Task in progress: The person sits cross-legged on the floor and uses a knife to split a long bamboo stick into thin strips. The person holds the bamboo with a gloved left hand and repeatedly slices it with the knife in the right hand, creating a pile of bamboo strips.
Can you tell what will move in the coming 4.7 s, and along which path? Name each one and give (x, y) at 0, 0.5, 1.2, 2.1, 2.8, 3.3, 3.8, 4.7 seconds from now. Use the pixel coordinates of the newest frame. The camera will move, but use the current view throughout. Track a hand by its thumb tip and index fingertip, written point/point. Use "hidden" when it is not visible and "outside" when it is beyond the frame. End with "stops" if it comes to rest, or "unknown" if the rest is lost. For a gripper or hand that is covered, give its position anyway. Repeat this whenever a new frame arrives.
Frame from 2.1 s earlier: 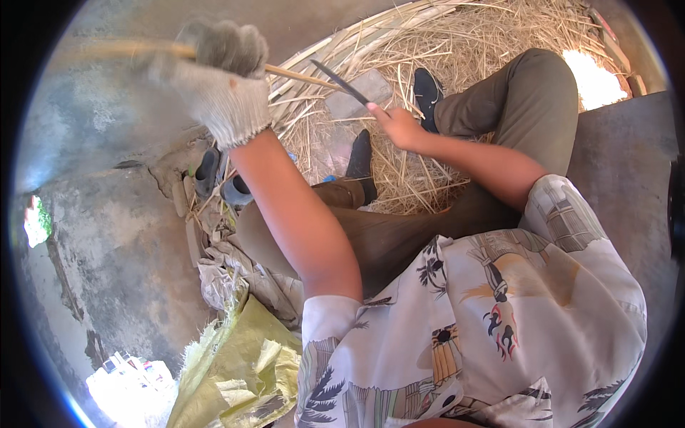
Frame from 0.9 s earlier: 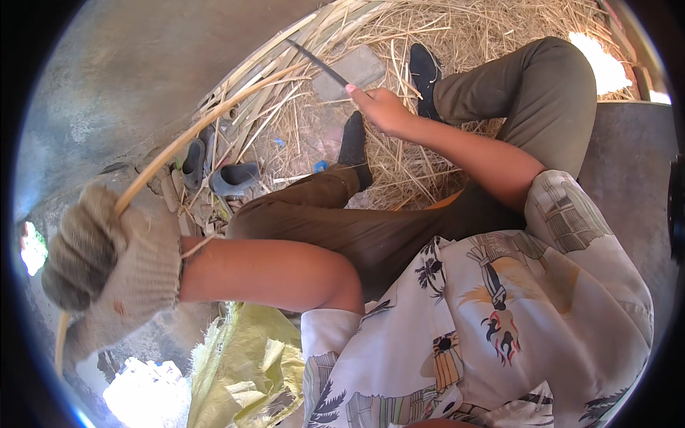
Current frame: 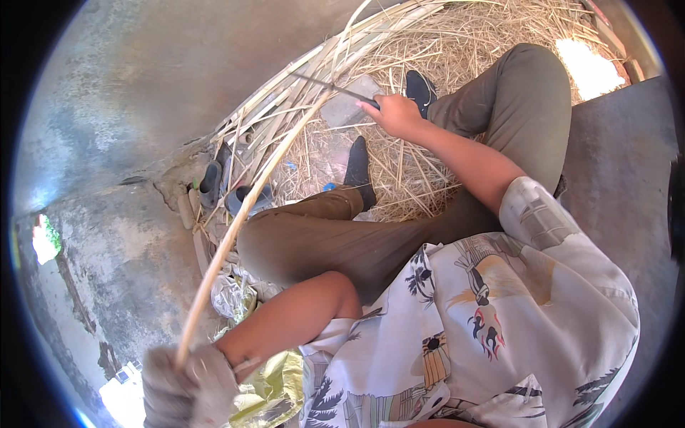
long bamboo stick: (258, 187) (249, 182) (209, 133) (229, 72) (268, 118) (228, 115) (148, 127) (154, 145)
black knife: (351, 94) (390, 86) (327, 54) (337, 97) (344, 122) (353, 68) (354, 97) (304, 57)
left hand: (160, 423)/(182, 405) outside/(202, 427) (81, 218)/(132, 175) (87, 69)/(146, 62) (186, 43)/(228, 62) (93, 174)/(156, 126) (99, 169)/(168, 130) (119, 184)/(169, 140)
right hand: (353, 107)/(372, 114) (383, 94)/(394, 113) (340, 75)/(354, 108) (351, 107)/(369, 136) (353, 127)/(377, 141) (368, 85)/(382, 111) (356, 109)/(378, 130) (314, 87)/(340, 110)

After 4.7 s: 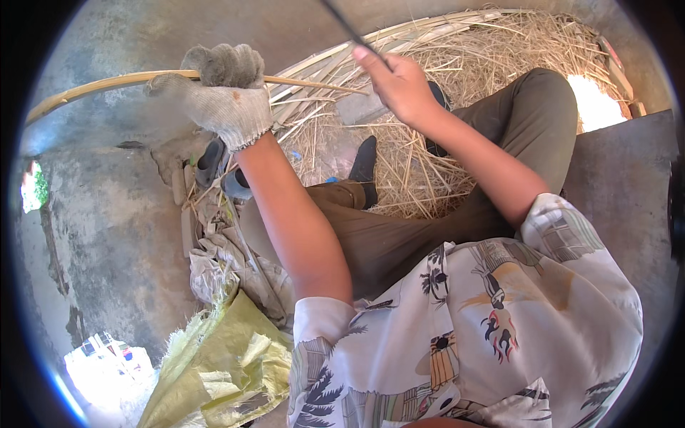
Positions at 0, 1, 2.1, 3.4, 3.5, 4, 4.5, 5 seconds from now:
long bamboo stick: (193, 74) (204, 67) (233, 93) (233, 177) (256, 181) (268, 178) (214, 161) (243, 110)
black knife: (355, 37) (373, 90) (341, 97) (320, 92) (316, 118) (403, 80) (396, 55) (389, 58)
left hand: (141, 105)/(210, 73) (149, 90)/(225, 74) (80, 201)/(156, 139) (186, 425)/(197, 420) outside outside/(186, 424) (85, 282)/(121, 287) (125, 113)/(179, 86)
right hand: (360, 66)/(375, 96) (384, 101)/(403, 124) (368, 113)/(383, 122) (358, 121)/(372, 117) (362, 122)/(376, 109) (396, 95)/(406, 103) (395, 72)/(404, 92) (390, 78)/(400, 96)

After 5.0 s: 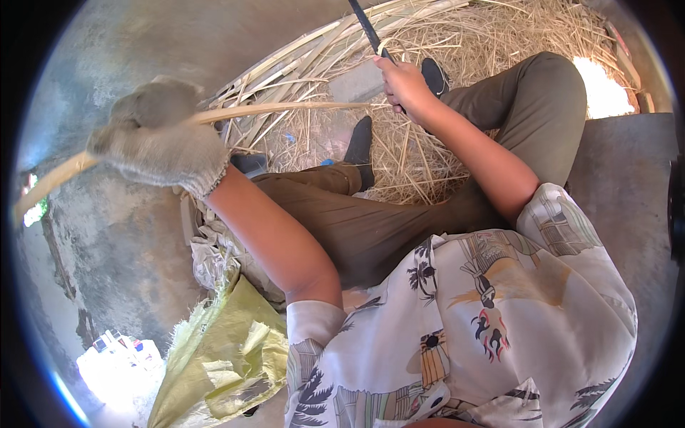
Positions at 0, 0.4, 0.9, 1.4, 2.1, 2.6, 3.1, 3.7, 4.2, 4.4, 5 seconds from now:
long bamboo stick: (212, 116) (193, 129) (222, 82) (243, 81) (295, 69) (285, 54) (281, 40) (260, 41) (237, 56) (167, 124) (192, 216)
black knife: (374, 39) (358, 49) (337, 93) (357, 20) (380, 25) (386, 30) (411, 22) (333, 38) (342, 82) (346, 70) (341, 109)
left hand: (94, 143)/(146, 100) (65, 204)/(130, 123) (89, 104)/(150, 79) (109, 75)/(158, 53) (193, 20)/(230, 27) (126, 37)/(197, 12) outside (133, 61)/(196, 23) (109, 90)/(171, 60) (52, 205)/(110, 147) (129, 427)/(144, 390)
right hand: (376, 60)/(388, 78) (364, 69)/(374, 95) (344, 118)/(363, 138) (358, 50)/(369, 71) (382, 52)/(394, 80) (385, 47)/(396, 77) (372, 49)/(378, 78) (349, 65)/(366, 88) (350, 94)/(370, 112) (350, 90)/(368, 105) (332, 115)/(352, 124)

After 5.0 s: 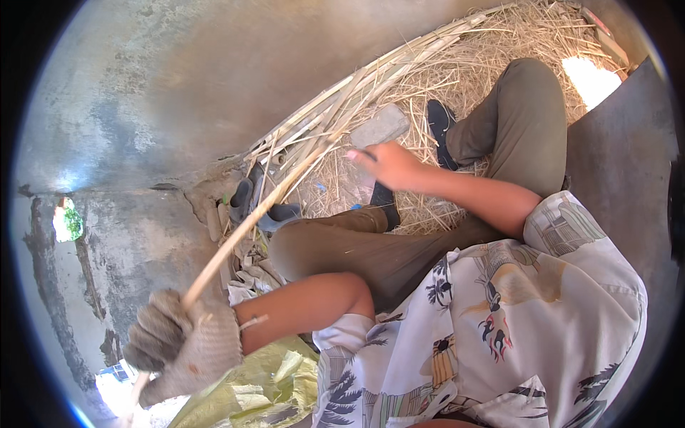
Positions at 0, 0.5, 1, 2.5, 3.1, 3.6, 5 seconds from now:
long bamboo stick: (241, 231) (247, 238) (227, 205) (400, 50) (395, 61) (376, 105) (241, 83)
black knife: (362, 153) (379, 72) (345, 117) (358, 47) (415, 27) (403, 72) (399, 147)
left hand: (141, 402)/(171, 368) (169, 416)/(181, 384) (127, 272)/(140, 249) (406, 134)/(401, 130) (384, 124)/(376, 119) (315, 148)/(264, 121) (76, 46)/(110, 20)
right hand: (354, 158)/(373, 165) (383, 95)/(390, 111) (359, 150)/(370, 149) (404, 54)/(405, 90) (396, 49)/(410, 61) (384, 83)/(396, 93) (402, 167)/(410, 173)

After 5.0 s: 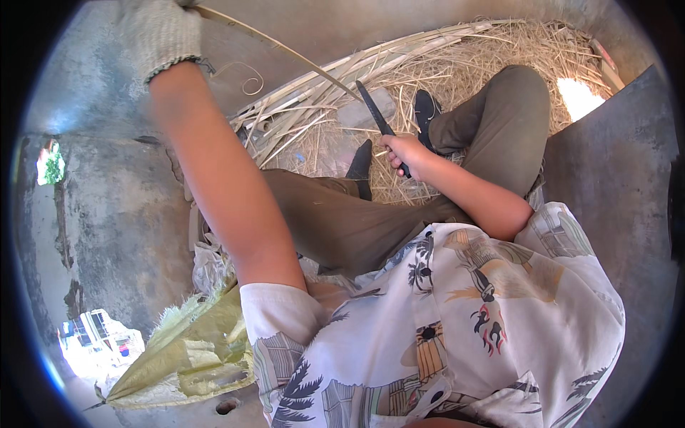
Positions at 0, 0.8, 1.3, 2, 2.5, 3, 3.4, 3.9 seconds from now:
long bamboo stick: (252, 31) (267, 19) (230, 107) (264, 118) (248, 135) (242, 117) (205, 130) (215, 131)
black knife: (381, 123) (417, 19) (365, 62) (356, 120) (409, 62) (399, 54) (406, 33) (354, 133)
right hand: (380, 143)/(387, 149) (377, 65)/(373, 89) (376, 101)/(381, 115) (377, 153)/(387, 166) (403, 96)/(413, 114) (394, 88)/(407, 105) (377, 70)/(389, 93) (368, 127)/(375, 140)

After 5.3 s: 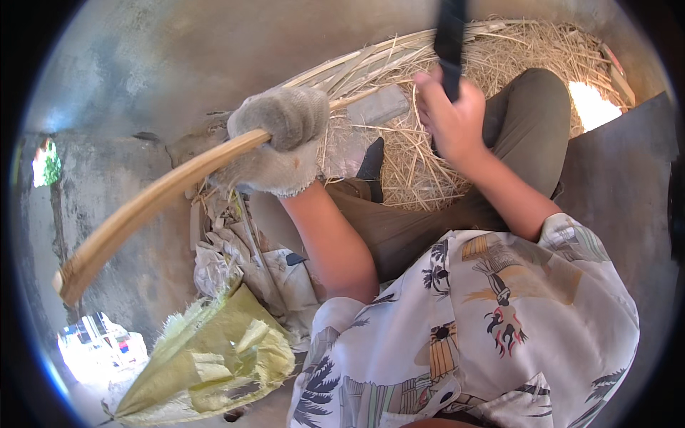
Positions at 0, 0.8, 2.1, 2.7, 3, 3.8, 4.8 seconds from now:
long bamboo stick: (252, 139) (240, 130) (224, 140) (222, 137) (224, 132) (219, 140) (250, 167)
black knife: (449, 45) (395, 131) (383, 57) (378, 93) (368, 83) (367, 70) (400, 107)
left hand: (209, 176)/(277, 141) (222, 158)/(276, 106) (181, 191)/(245, 143) (180, 190)/(247, 136) (180, 187)/(245, 129) (176, 185)/(242, 138) (136, 281)/(182, 224)
right hand: (405, 104)/(409, 116) (406, 141)/(406, 146) (381, 107)/(386, 120) (387, 119)/(392, 127) (383, 112)/(393, 125) (377, 121)/(380, 128) (394, 121)/(399, 130)

